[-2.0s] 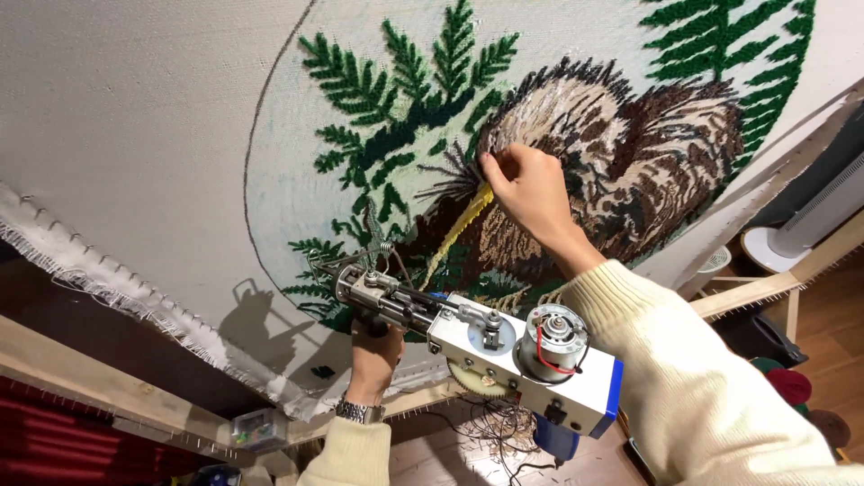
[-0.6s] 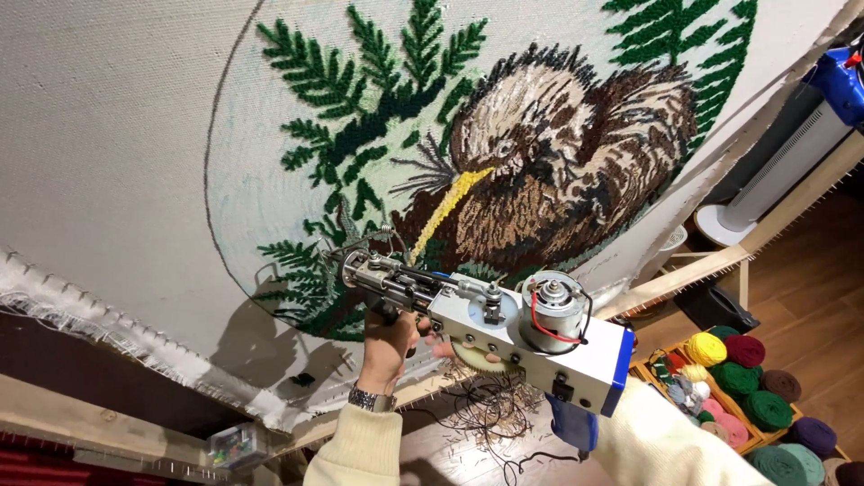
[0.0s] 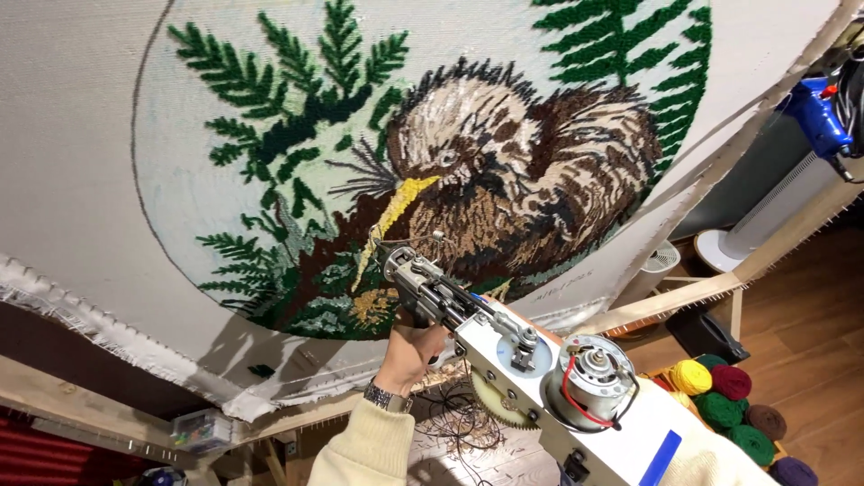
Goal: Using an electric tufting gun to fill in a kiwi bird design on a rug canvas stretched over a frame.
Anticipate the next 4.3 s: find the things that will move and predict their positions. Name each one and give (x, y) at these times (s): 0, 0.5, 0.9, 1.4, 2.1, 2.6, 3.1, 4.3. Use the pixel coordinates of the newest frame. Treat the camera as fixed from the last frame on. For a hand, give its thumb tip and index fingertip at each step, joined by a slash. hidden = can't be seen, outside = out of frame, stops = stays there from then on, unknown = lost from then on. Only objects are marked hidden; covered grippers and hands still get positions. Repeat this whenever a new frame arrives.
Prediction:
white and blue electric tufting gun: (520, 371) (546, 336) (419, 315) (397, 326) (461, 276) (565, 255) (575, 260) (522, 224)
dark brown yarn strand: hidden hidden (591, 351) (622, 119) hidden hidden (499, 306) (458, 303)
left hand: (444, 323)/(447, 331) (472, 307)/(470, 337) (363, 315)/(363, 326) (353, 344)/(350, 361) (400, 296)/(400, 325) (482, 252)/(483, 265) (504, 240)/(496, 238) (468, 209)/(465, 205)
right hand: (513, 361)/(509, 347) (543, 357)/(546, 356) (597, 357)/(594, 362) (691, 23)/(640, 28) (620, 385)/(552, 330) (600, 324)/(602, 318) (600, 342)/(598, 325) (535, 301)/(565, 290)

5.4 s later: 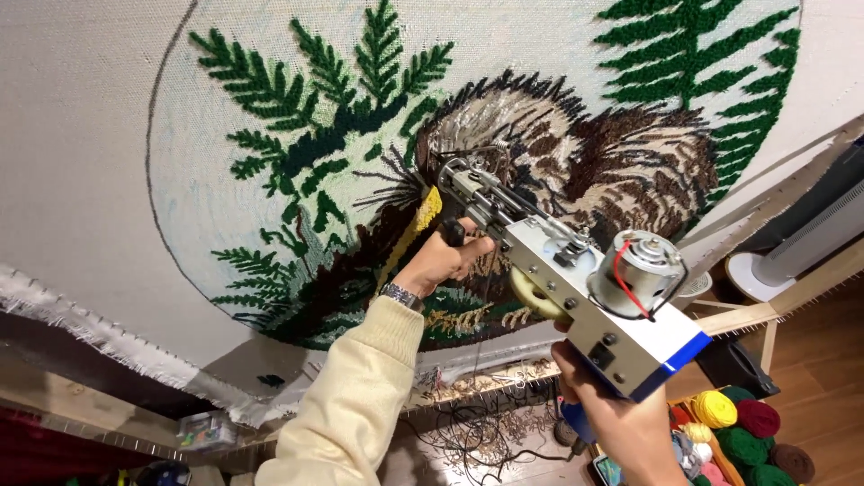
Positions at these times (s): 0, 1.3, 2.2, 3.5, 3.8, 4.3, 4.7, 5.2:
white and blue electric tufting gun: (556, 267) (572, 292) (538, 251) (659, 297) (670, 295) (665, 301) stops
dark brown yarn strand: (482, 324) (487, 353) hidden (516, 359) (530, 359) (517, 361) stops
left hand: (489, 244)/(476, 244) (511, 281)/(513, 275) (489, 232)/(475, 240) (536, 265)/(540, 244) (460, 210)/(436, 190) (433, 191)/(433, 186) (454, 198)/(445, 185) (433, 188)/(436, 189)
right hand: (564, 367)/(572, 341) (590, 402)/(622, 368) (557, 351)/(565, 331) (663, 386)/(671, 383) (673, 387)/(679, 382) (667, 392)/(676, 386) (666, 392)/(675, 389) (669, 397)/(672, 396)

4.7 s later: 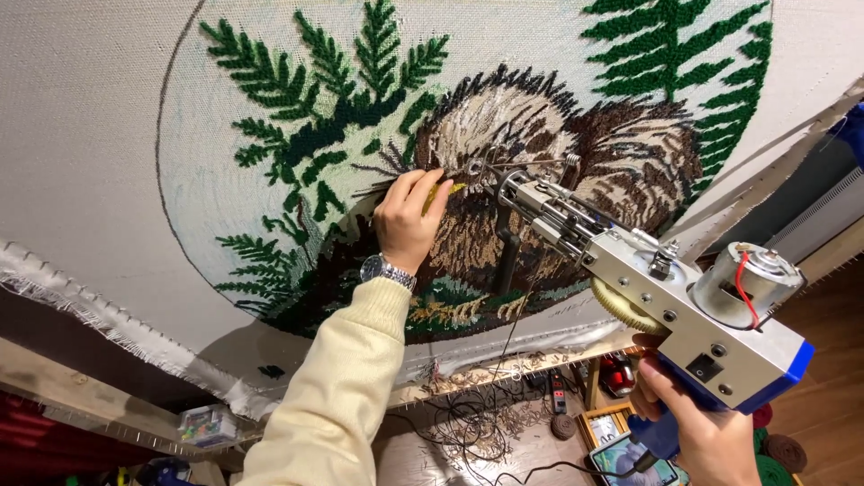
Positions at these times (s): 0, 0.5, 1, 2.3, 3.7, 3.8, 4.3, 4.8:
white and blue electric tufting gun: (643, 277) (644, 281) (632, 283) (577, 276) (528, 243) (534, 246) (601, 291) (589, 292)
dark brown yarn strand: (510, 337) (513, 336) (508, 338) (480, 337) hidden hidden (500, 340) (497, 348)
left hand: (448, 185)/(439, 174) (428, 176)/(430, 178) (445, 175)/(443, 165) (485, 250)/(501, 256) (458, 204)/(453, 246) (465, 211)/(463, 244) (517, 261)/(516, 268) (515, 279)/(518, 279)
right hand: (647, 363)/(656, 360) (650, 367)/(653, 367) (644, 374)/(653, 368) (595, 368)/(609, 344) (536, 341)/(553, 309) (541, 346)/(563, 324) (602, 388)/(619, 363) (599, 398)/(611, 382)

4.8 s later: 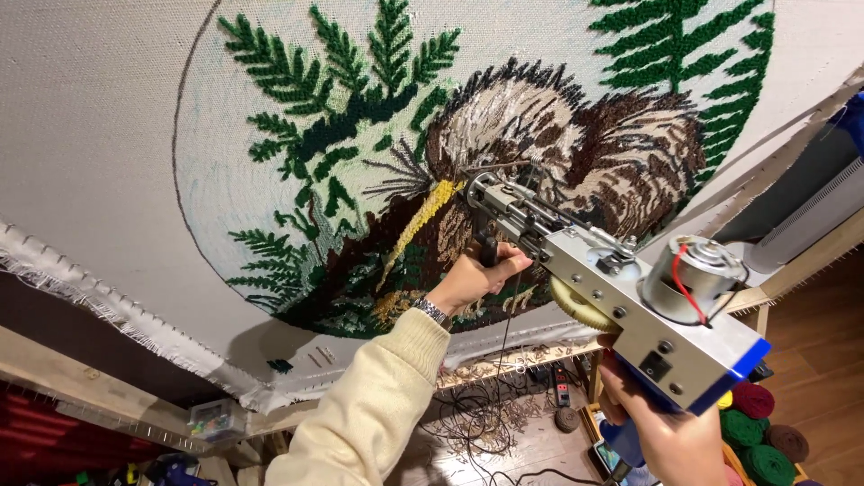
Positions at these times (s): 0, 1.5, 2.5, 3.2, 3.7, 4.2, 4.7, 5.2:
white and blue electric tufting gun: (597, 274) (553, 251) (633, 270) (588, 253) (564, 246) (538, 240) (533, 237) (542, 235)
dark brown yarn strand: (506, 331) (477, 304) (525, 308) (490, 300) (490, 297) (482, 301) (483, 303) (489, 318)
left hand: (524, 263)/(526, 264) (499, 234)/(484, 239) (462, 199)/(457, 187) (484, 223)/(467, 233) (483, 220)/(466, 222) (455, 222)/(458, 228) (446, 213)/(431, 205) (455, 209)/(453, 208)
right hand: (608, 373)/(619, 358) (569, 341)/(592, 312) (645, 356)/(661, 344) (603, 331)/(608, 317) (580, 339)/(611, 309) (551, 330)/(594, 313) (546, 336)/(586, 330) (551, 329)/(596, 323)

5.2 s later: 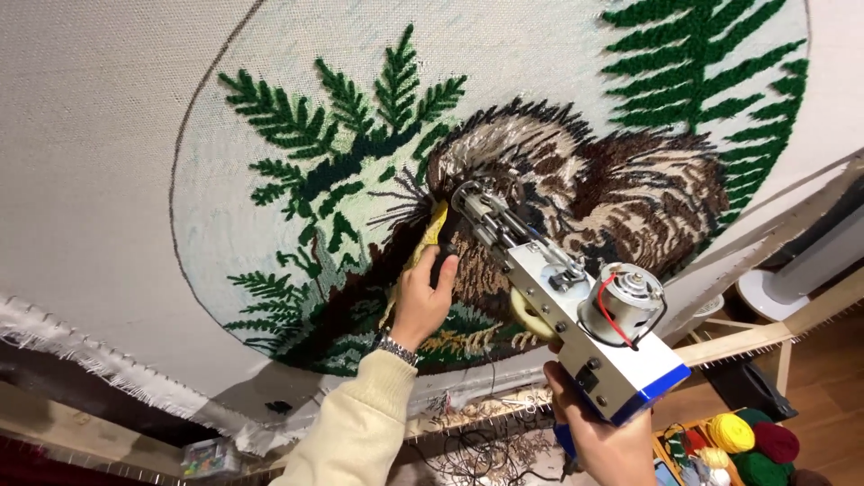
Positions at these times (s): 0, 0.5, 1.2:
white and blue electric tufting gun: (551, 290) (622, 332) (659, 344)
dark brown yarn strand: (493, 378) (523, 373) (550, 388)
left hand: (457, 260)/(455, 256) (545, 299)/(516, 319) (454, 219)/(446, 203)
right hand: (562, 397)/(611, 387) (637, 428)/(665, 402) (667, 442)/(688, 432)

